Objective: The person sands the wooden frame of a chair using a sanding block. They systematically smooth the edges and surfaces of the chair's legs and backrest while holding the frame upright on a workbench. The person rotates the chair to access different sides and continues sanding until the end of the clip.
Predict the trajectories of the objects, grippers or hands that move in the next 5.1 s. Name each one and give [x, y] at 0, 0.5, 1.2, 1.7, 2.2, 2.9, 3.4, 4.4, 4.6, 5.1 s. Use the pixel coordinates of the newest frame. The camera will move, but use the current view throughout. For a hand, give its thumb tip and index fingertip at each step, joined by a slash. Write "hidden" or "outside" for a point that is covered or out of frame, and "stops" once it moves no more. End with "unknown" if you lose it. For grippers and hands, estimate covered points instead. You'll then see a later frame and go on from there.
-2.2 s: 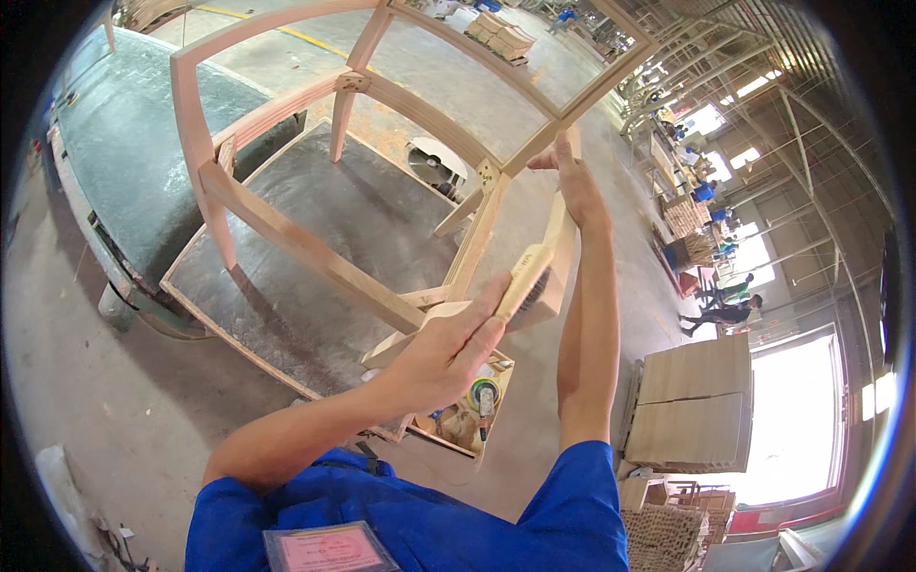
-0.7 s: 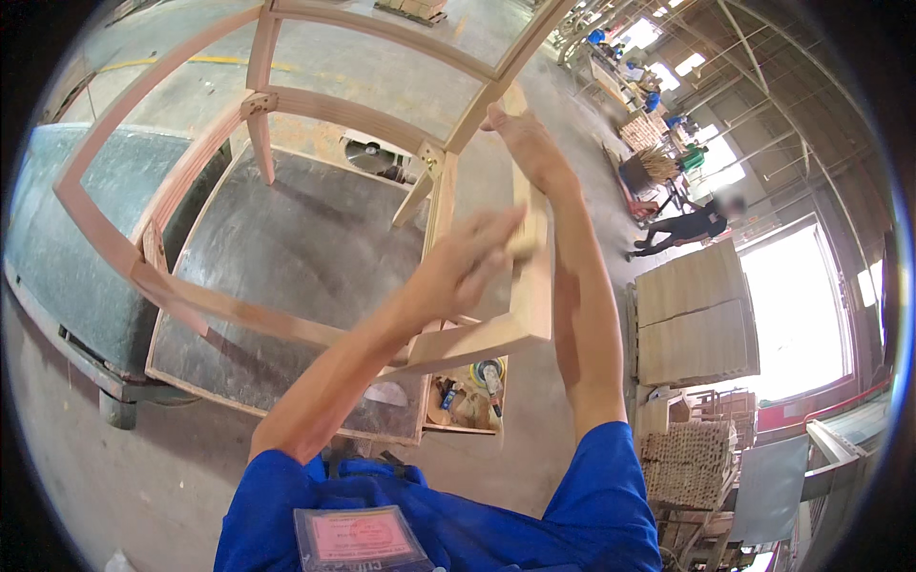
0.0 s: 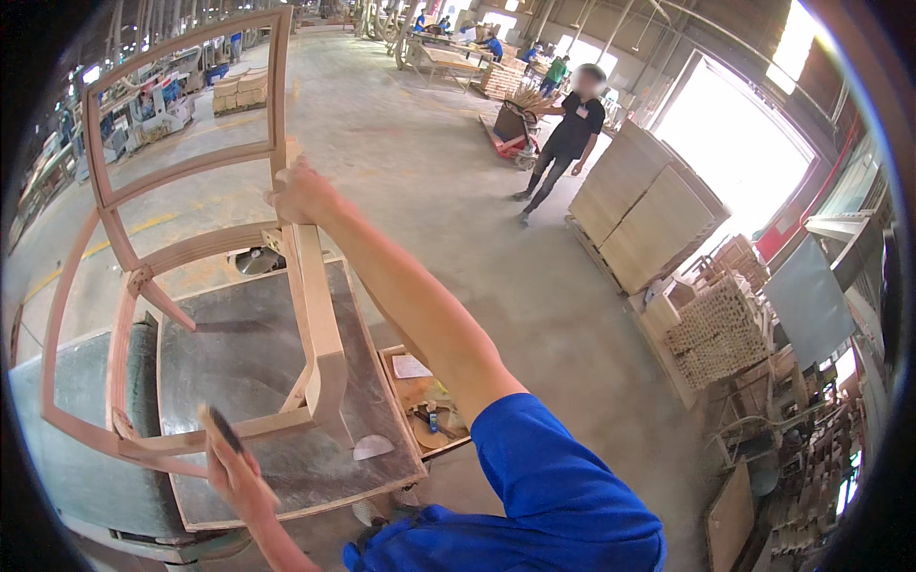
wooden armchair frame: [200, 255] [201, 255] [117, 326] [139, 296] [166, 301] [167, 300] [180, 299] [129, 311] [109, 307] [114, 294]
wooden sanding brush block: [226, 438] [277, 527] [144, 500] [92, 516] [56, 424] hidden hidden [37, 384] [33, 393] [63, 416]
left hand: [216, 437]/[220, 418] [276, 523]/[257, 512] [160, 518]/[136, 499] [94, 523]/[90, 503] [54, 442]/[52, 420] [39, 406]/[39, 380] [35, 385]/[36, 353] unknown
right hand: [266, 195]/[283, 176] [263, 242]/[260, 231] [211, 508]/[185, 471] [87, 453]/[92, 427] [115, 467]/[108, 413] [112, 462]/[117, 431] [110, 459]/[120, 426] [119, 476]/[124, 438] [116, 474]/[118, 434] [127, 474]/[118, 425]

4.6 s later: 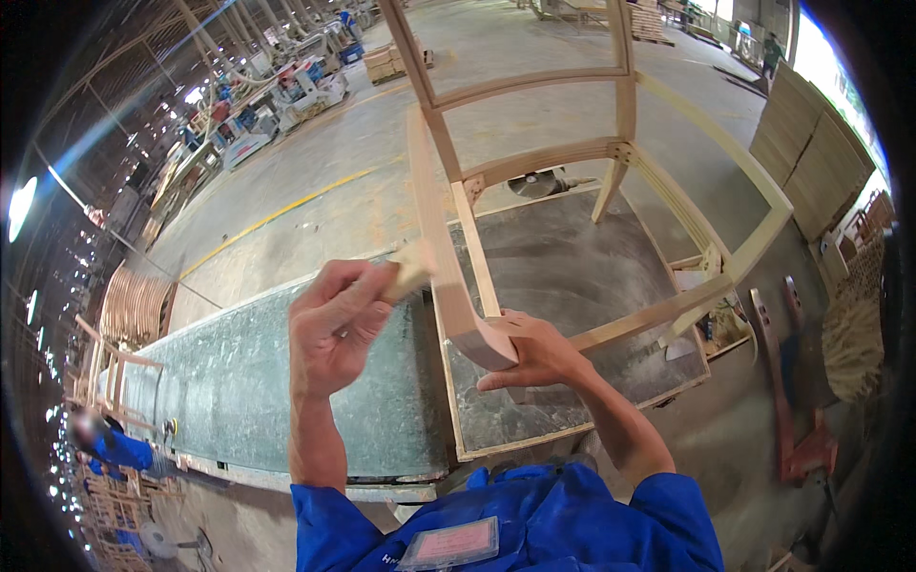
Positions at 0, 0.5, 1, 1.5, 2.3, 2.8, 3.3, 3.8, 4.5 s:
wooden armchair frame: [558, 172] [559, 161] [537, 159] [532, 176] [526, 188] [491, 189] [505, 197] [530, 206] [520, 209]
wooden sanding brush block: [398, 277] [465, 304] [462, 270] [449, 251] [492, 310] [431, 201] [458, 279] [485, 314] [490, 343]
left hand: [388, 306]/[388, 263] [437, 302]/[479, 276] [440, 291]/[473, 260] [447, 279]/[477, 237] [490, 321]/[482, 289] [448, 222]/[429, 190] [487, 325]/[438, 264] [513, 355]/[475, 302] [499, 364]/[481, 332]
right hand: [484, 386]/[484, 337] [494, 384]/[488, 326] [484, 391]/[485, 333] [489, 385]/[484, 328] [544, 372]/[545, 335] [523, 384]/[520, 314] [520, 328]/[540, 300] [541, 293]/[519, 286] [531, 289]/[509, 283]

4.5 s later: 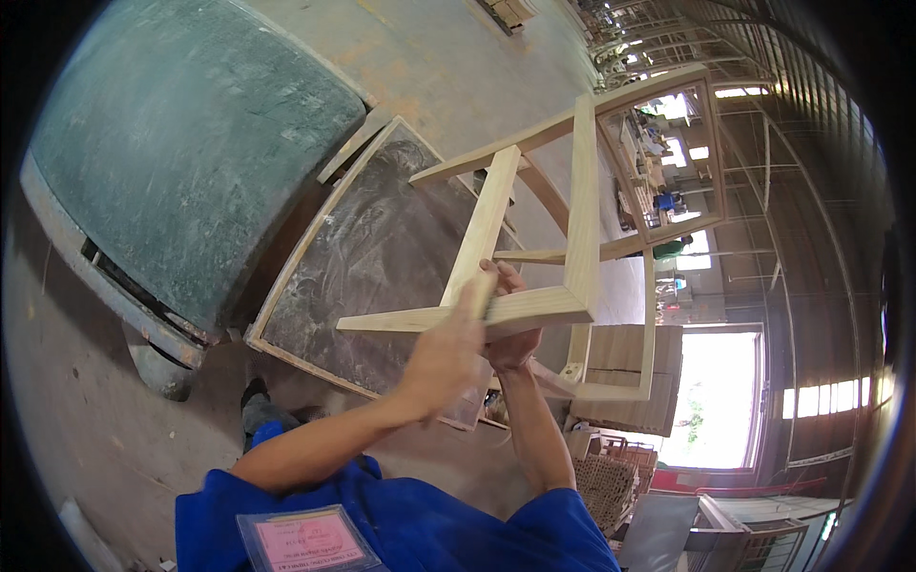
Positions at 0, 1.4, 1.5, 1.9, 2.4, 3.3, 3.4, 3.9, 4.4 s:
wooden armchair frame: [551, 232] [573, 240] [575, 247] [581, 247] [578, 246] [580, 248] [581, 247] [580, 247] [567, 241]
wooden sanding brush block: [478, 300] [457, 326] [496, 307] [469, 319] [552, 269] [681, 204] [755, 238] [630, 300] [514, 284]
left hand: [475, 325]/[470, 281] [438, 321]/[478, 340] [465, 318]/[500, 335] [446, 322]/[495, 346] [525, 268]/[569, 293] [618, 235]/[685, 229] [709, 256]/[788, 228] [593, 338]/[651, 303] [482, 331]/[525, 282]
right hand: [539, 297]/[500, 263] [464, 295]/[451, 303] [466, 301]/[453, 311] [466, 299]/[450, 298] [459, 298]/[449, 298] [459, 298]/[448, 298] [461, 297]/[452, 300] [476, 356]/[484, 321] [477, 366]/[490, 336]

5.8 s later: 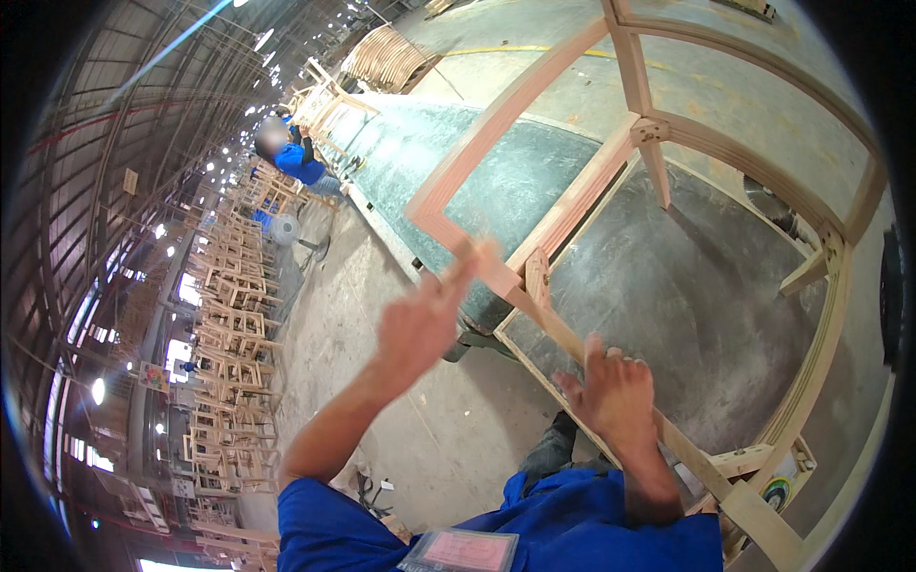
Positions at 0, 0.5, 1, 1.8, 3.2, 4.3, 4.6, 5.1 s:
wooden armchair frame: [708, 200] [716, 205] [715, 204] [691, 191] [712, 204] [687, 177] stops
wooden sanding brush block: [469, 266] [451, 239] [471, 248] [461, 171] [499, 141] [476, 5] [413, 213] [433, 272]
left hand: [433, 294]/[461, 250] [421, 274]/[453, 232] [448, 284]/[472, 245] [419, 197]/[463, 174] [473, 158]/[509, 140] [461, 34]/outside [408, 232]/[410, 207] [428, 288]/[431, 266]
right hand: [566, 381]/[596, 341] [557, 385]/[592, 343] [557, 383]/[592, 337] [556, 395]/[594, 347] [547, 386]/[586, 350] [588, 330]/[619, 312] [422, 273]/[428, 225] [474, 213]/[486, 147]

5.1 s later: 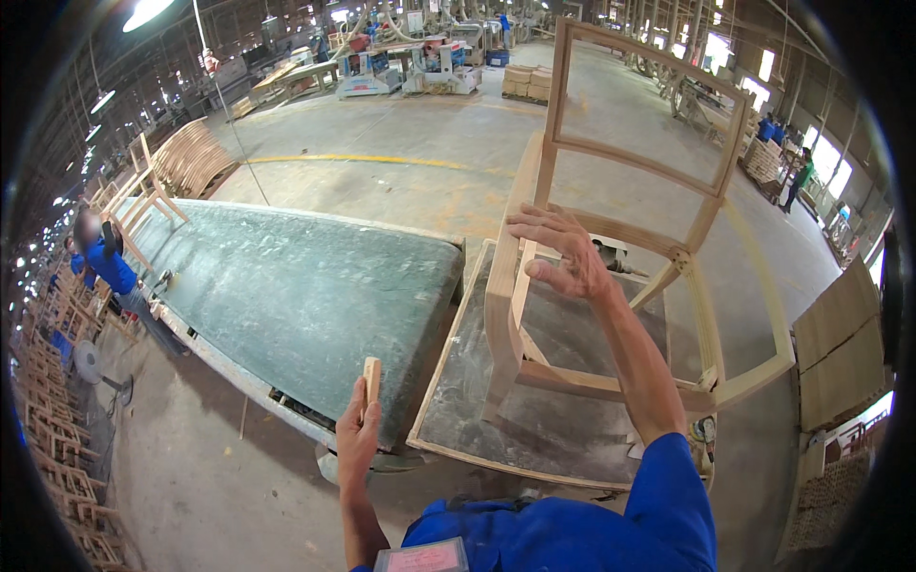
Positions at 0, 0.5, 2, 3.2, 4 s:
wooden armchair frame: [630, 246] [617, 242] [612, 239] [591, 221] [602, 243]
wooden sanding brush block: [371, 386] [393, 353] [496, 277] [347, 390] [519, 278]
left hand: [375, 404]/[361, 381] [398, 377]/[380, 342] [476, 296]/[515, 266] [348, 409]/[331, 380] [506, 293]/[516, 259]
right hand: [520, 288]/[511, 230] [489, 321]/[484, 290] [528, 132]/[501, 156] [500, 369]/[519, 344] [534, 140]/[533, 194]

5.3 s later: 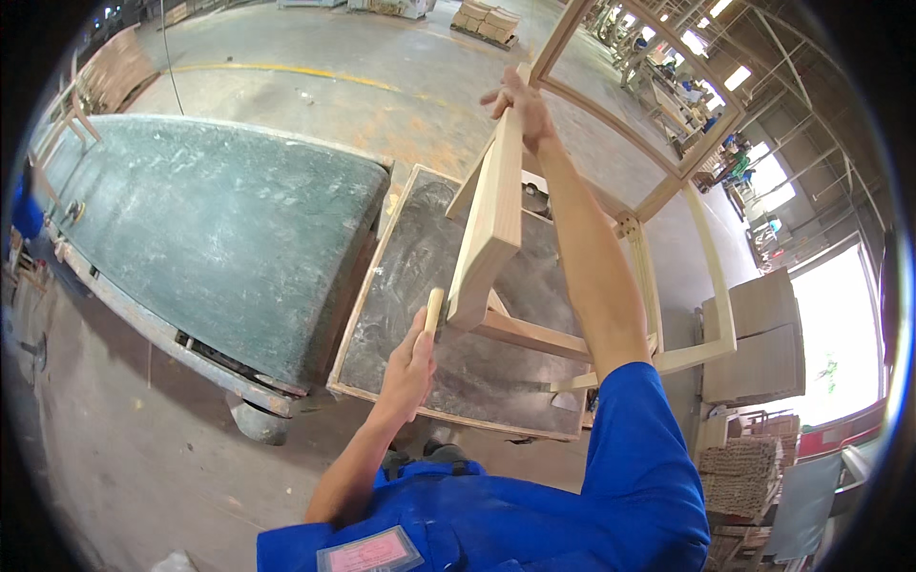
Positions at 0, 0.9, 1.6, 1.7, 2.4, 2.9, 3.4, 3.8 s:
wooden armchair frame: [584, 212] [578, 200] [574, 200] [577, 201] [626, 240] [638, 220] [595, 193] [598, 199]
wooden sanding brush block: [432, 317] [420, 305] [296, 221] [342, 322] [482, 375] [556, 371] [510, 363] [507, 375]
left hand: [425, 332]/[420, 308] [422, 313]/[418, 297] [328, 256]/[280, 215] [387, 316]/[323, 279] [506, 389]/[477, 361] [576, 387]/[549, 352] [534, 373]/[503, 347] [530, 380]/[506, 373]
right hand: [512, 64]/[490, 114] [497, 272]/[491, 269] [476, 311]/[488, 317] [475, 310]/[485, 315] [589, 377]/[600, 367] [702, 317]/[715, 309] [687, 243]/[682, 255] [688, 242]/[689, 250]

